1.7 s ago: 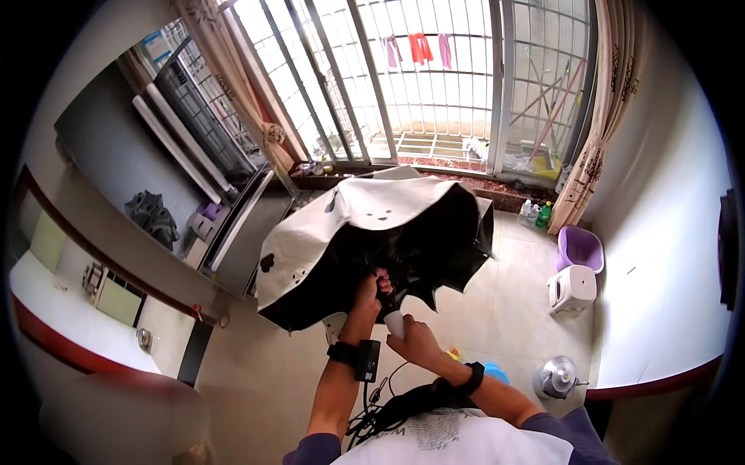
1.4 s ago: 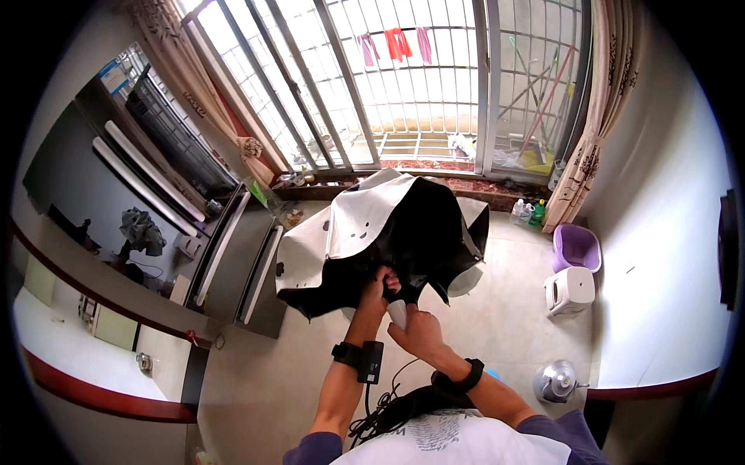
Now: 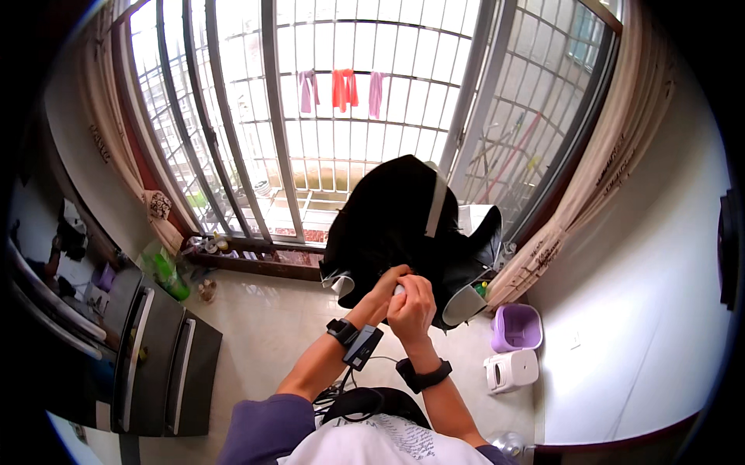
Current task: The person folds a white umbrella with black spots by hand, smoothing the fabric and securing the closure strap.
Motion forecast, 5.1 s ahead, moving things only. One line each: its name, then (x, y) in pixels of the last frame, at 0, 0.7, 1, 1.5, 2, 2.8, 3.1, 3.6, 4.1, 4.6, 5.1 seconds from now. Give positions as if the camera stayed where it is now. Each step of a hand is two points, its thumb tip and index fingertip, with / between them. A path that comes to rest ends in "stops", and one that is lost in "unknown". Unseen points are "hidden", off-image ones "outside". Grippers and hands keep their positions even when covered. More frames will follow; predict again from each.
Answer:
white umbrella with black spots: (405, 232) (422, 244) (417, 254) (415, 227) (397, 238) (362, 211) (326, 208) (254, 212) (238, 215) (244, 205) (288, 197)
left hand: (408, 266)/(409, 276) (430, 271)/(431, 278) (431, 279)/(432, 286) (423, 260)/(419, 266) (399, 280)/(400, 266) (344, 252)/(346, 254) (322, 227)/(332, 228) (282, 229)/(284, 234) (267, 241)/(263, 245) (275, 230)/(270, 229) (313, 231)/(308, 234)
right hand: (405, 290)/(404, 280) (425, 280)/(427, 278) (426, 286)/(429, 285) (444, 300)/(452, 285) (417, 308)/(416, 287) (364, 256)/(373, 231) (346, 226)/(343, 223) (324, 205)/(325, 199) (301, 180)/(302, 177) (302, 223)/(285, 207) (315, 178)/(312, 173)

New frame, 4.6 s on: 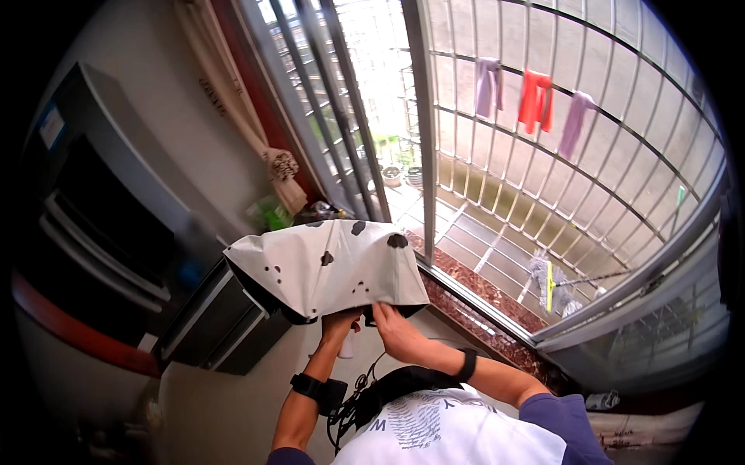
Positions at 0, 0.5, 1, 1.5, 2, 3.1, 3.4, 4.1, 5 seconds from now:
white umbrella with black spots: (332, 270) (398, 273) (369, 280) (326, 297) (351, 305) (285, 343) (280, 321) (293, 306) (297, 309)
gray-framed sliding door panel: (384, 122) (384, 122) (384, 122) (384, 122) (384, 122) (403, 113) (391, 108) (370, 102) (348, 113)
left hand: (361, 310)/(357, 305) (411, 324)/(404, 321) (368, 311)/(364, 316) (340, 330)/(338, 335) (344, 333)/(342, 338) (289, 375)/(285, 374) (293, 356)/(290, 357) (310, 342)/(309, 344) (311, 336)/(310, 338)
right hand: (389, 329)/(376, 301) (440, 267)/(440, 257) (458, 273)/(448, 262) (418, 316)/(419, 262) (433, 305)/(427, 297) (438, 138)/(443, 133) (432, 131)/(434, 129) (401, 124)/(387, 114) (380, 129)/(368, 118)

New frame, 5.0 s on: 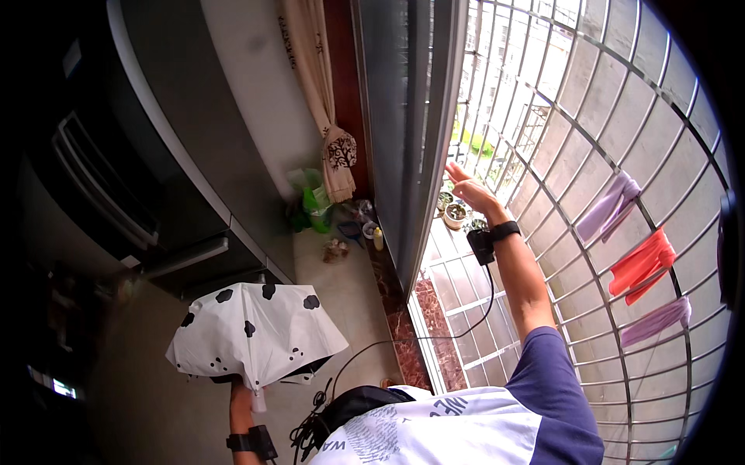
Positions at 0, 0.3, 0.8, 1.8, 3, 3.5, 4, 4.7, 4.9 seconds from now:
white umbrella with black spots: (256, 335) (260, 321) (283, 289) (291, 302) (299, 294) (278, 322) (284, 312) (272, 317) (275, 314)
gray-framed sliding door panel: (424, 151) (423, 103) stops
left hand: (254, 370)/(253, 368) (260, 356)/(260, 353) (277, 328)/(280, 325) (287, 331)/(289, 331) (306, 344)/(310, 337) (299, 366)/(318, 355) (303, 343)/(311, 343) (294, 339)/(296, 337) (298, 338)/(300, 333)
right hand: (455, 191)/(451, 164) (449, 232)/(448, 213) (335, 339)/(327, 321) (367, 328)/(373, 302) (340, 337)/(332, 310) (322, 345)/(311, 336) (326, 352)/(319, 336) (364, 302)/(365, 302) (365, 297)/(344, 320)

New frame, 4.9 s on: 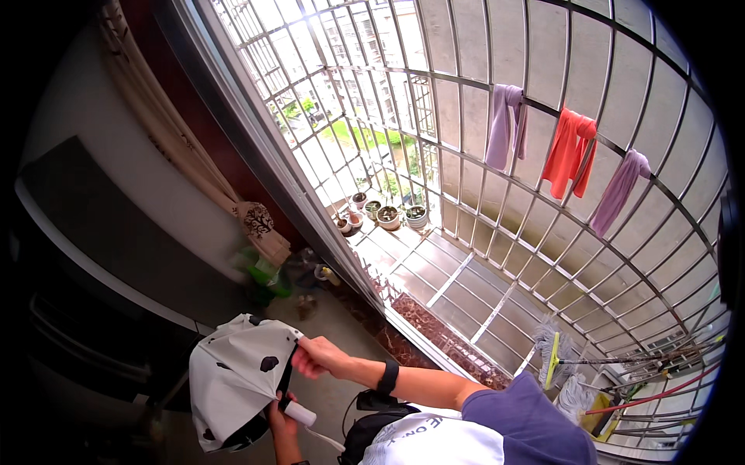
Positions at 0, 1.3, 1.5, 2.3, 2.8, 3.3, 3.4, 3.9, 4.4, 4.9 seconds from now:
white umbrella with black spots: (244, 381) (255, 362) (250, 364) (243, 383) (252, 372) (278, 345) (277, 349) (326, 360) (408, 393) (433, 413)
left hand: (278, 393)/(279, 389) (284, 382)/(286, 380) (284, 381)/(286, 379) (274, 391)/(280, 393) (285, 401)/(284, 403) (288, 378)/(291, 381) (286, 371)/(290, 374) (343, 385)/(348, 386) (403, 430)/(408, 430) (431, 463)/(436, 461)
right hand: (299, 337)/(295, 363) (281, 346)/(269, 348) (279, 350)/(269, 348) (301, 382)/(288, 364) (276, 369)/(264, 352) (313, 339)/(324, 302) (335, 357)/(361, 322) (342, 421)/(359, 378) (414, 441)/(423, 418) outside/(456, 447)

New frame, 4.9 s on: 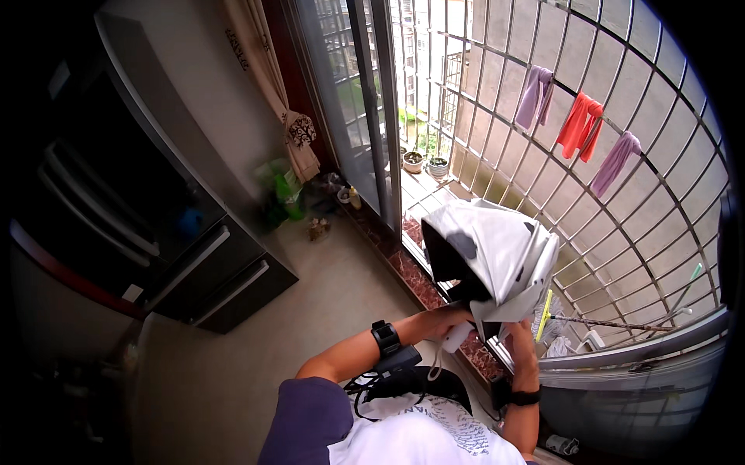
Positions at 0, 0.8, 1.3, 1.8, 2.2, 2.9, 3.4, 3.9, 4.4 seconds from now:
white umbrella with black spots: (489, 263) (496, 285) (495, 375) (414, 463) outside outside outside outside outside
left hand: (483, 322)/(484, 325) (465, 324)/(464, 331) (455, 375)/(448, 381) (387, 447)/(374, 451) outside outside outside outside outside
right hand: (506, 319)/(505, 305) (463, 337)/(471, 339) (431, 396)/(443, 404) outside outside outside outside outside outside

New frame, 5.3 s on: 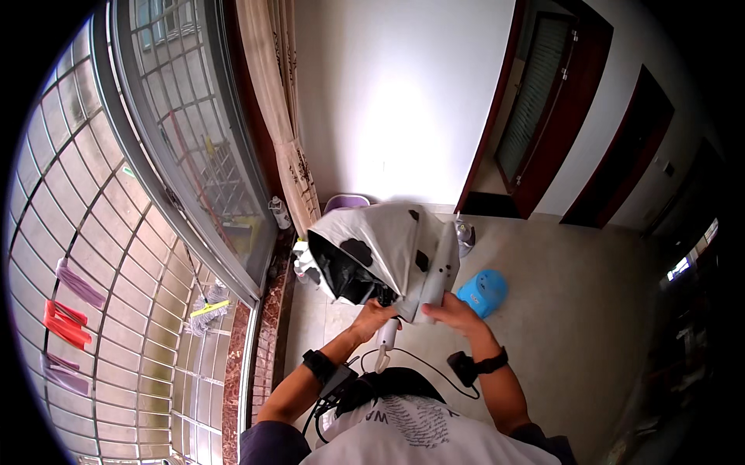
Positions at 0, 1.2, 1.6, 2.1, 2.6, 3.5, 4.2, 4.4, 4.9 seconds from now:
white umbrella with black spots: (378, 258) (378, 265) (390, 268) (386, 266) (374, 261) (455, 288) (379, 277) (356, 287) (336, 297)
left hand: (403, 309)/(403, 311) (404, 310)/(403, 313) (388, 307)/(390, 310) (391, 304)/(392, 306) (383, 303)/(383, 304) (450, 342)/(451, 340) (409, 312)/(405, 317) (385, 321)/(382, 326) (343, 331)/(345, 338)
right hand: (424, 306)/(420, 292) (443, 279)/(445, 270) (498, 257)/(495, 246) (457, 273)/(467, 266) (482, 302)/(489, 290) (486, 309)/(471, 299) (422, 301)/(441, 262) (399, 301)/(411, 277) (423, 293)/(418, 283)

